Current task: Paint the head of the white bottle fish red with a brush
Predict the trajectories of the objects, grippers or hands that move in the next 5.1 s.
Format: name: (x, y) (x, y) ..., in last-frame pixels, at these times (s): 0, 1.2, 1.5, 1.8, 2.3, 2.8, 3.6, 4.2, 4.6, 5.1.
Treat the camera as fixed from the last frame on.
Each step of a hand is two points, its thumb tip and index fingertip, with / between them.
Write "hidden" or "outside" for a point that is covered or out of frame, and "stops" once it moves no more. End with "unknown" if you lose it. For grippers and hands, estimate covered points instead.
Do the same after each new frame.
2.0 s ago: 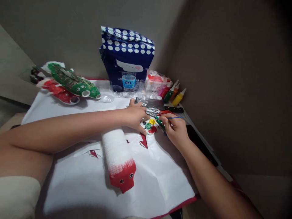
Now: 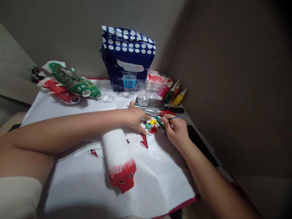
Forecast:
thin blue paintbrush: (167, 119) (169, 120) (168, 120) (167, 120) (170, 120) (168, 119) (177, 117) (174, 119) stops
right hand: (162, 118)/(159, 123) (161, 118)/(159, 124) (161, 119)/(158, 123) (161, 119)/(158, 123) (162, 119)/(158, 123) (161, 118)/(159, 123) (167, 114)/(164, 120) (167, 117)/(165, 122) (169, 118)/(165, 121) (170, 120)/(167, 122)

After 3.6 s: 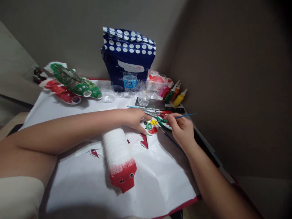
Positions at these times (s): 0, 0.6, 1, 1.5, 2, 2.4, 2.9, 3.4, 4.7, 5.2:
thin blue paintbrush: (177, 117) (175, 119) (177, 120) (176, 120) (176, 120) (177, 120) (177, 120) (179, 120) (185, 117) (184, 117)
right hand: (168, 114)/(164, 120) (168, 118)/(165, 122) (169, 118)/(166, 122) (170, 120)/(167, 123) (168, 120)/(165, 122) (169, 121)/(165, 121) (171, 122)/(167, 122) (172, 121)/(168, 123) (174, 115)/(173, 119) (172, 115)/(170, 119)

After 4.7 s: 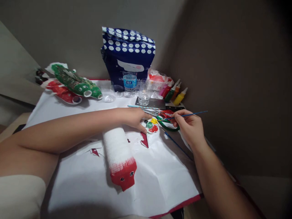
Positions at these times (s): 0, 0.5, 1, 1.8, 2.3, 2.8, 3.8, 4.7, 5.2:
thin blue paintbrush: (185, 116) (184, 116) (193, 118) (200, 120) (200, 120) (199, 120) (202, 118) (181, 126) (177, 125)
small flower-shaped paint palette: (151, 125) (148, 126) (147, 126) (148, 126) (149, 125) (149, 124) (144, 125) stops
left hand: (146, 134)/(152, 117) (142, 133)/(152, 117) (138, 120)/(151, 111) (141, 130)/(134, 129) (142, 125)/(137, 123) (143, 121)/(138, 119) (147, 116)/(147, 115) (83, 165)/(97, 159) (98, 162)/(120, 151)
right hand: (174, 114)/(173, 118) (172, 114)/(171, 118) (183, 113)/(179, 115) (186, 114)/(181, 118) (186, 114)/(181, 118) (186, 115)/(181, 117) (190, 112)/(186, 115) (171, 126)/(171, 125) (168, 123)/(166, 122)

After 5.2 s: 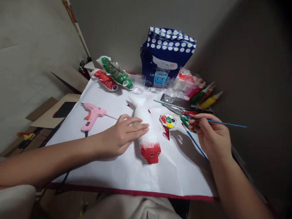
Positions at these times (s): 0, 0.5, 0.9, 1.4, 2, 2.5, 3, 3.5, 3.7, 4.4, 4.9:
thin blue paintbrush: (209, 121) (204, 154) (202, 152) (216, 124) (202, 127) (195, 136) (188, 144) (198, 145) (200, 137) (217, 130) (183, 161)
left hand: (131, 136)/(152, 130) (135, 143)/(154, 130) (137, 154)/(155, 129) (147, 155)/(157, 127) (151, 157)/(158, 126) (150, 154)/(158, 126) (148, 151)/(158, 126) (149, 152)/(158, 128) (150, 153)/(158, 128) (148, 151)/(159, 128) (147, 151)/(157, 129)
right hand: (200, 117)/(195, 117) (194, 150)/(188, 150) (190, 152)/(185, 151) (198, 118)/(197, 120) (188, 122)/(189, 126) (182, 131)/(181, 131) (179, 137)/(175, 136) (183, 135)/(182, 136) (186, 130)/(186, 133) (198, 128)/(197, 127) (179, 164)/(169, 162)

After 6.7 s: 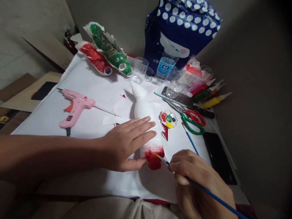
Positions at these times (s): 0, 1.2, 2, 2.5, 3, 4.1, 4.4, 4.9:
thin blue paintbrush: (194, 183) (191, 178) (191, 177) (193, 176) (225, 134) (217, 175) (213, 175) (212, 172)
right hand: (181, 173)/(169, 177) (173, 168)/(165, 171) (174, 169)/(166, 170) (173, 167)/(166, 170) (197, 130)/(194, 128) (184, 166)/(179, 169) (180, 165)/(177, 167) (177, 163)/(174, 164)

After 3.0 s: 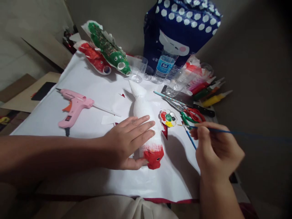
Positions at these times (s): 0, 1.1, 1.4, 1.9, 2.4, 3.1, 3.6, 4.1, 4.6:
thin blue paintbrush: (226, 132) (217, 175) (213, 174) (213, 171) (212, 172) (212, 169) (198, 126) (199, 123) hidden
right hand: (197, 129)/(194, 127) (184, 165)/(179, 168) (181, 164)/(177, 166) (177, 163)/(174, 164) (177, 163)/(175, 163) (180, 160)/(174, 162) (193, 123)/(189, 124) (185, 123)/(181, 124) unknown

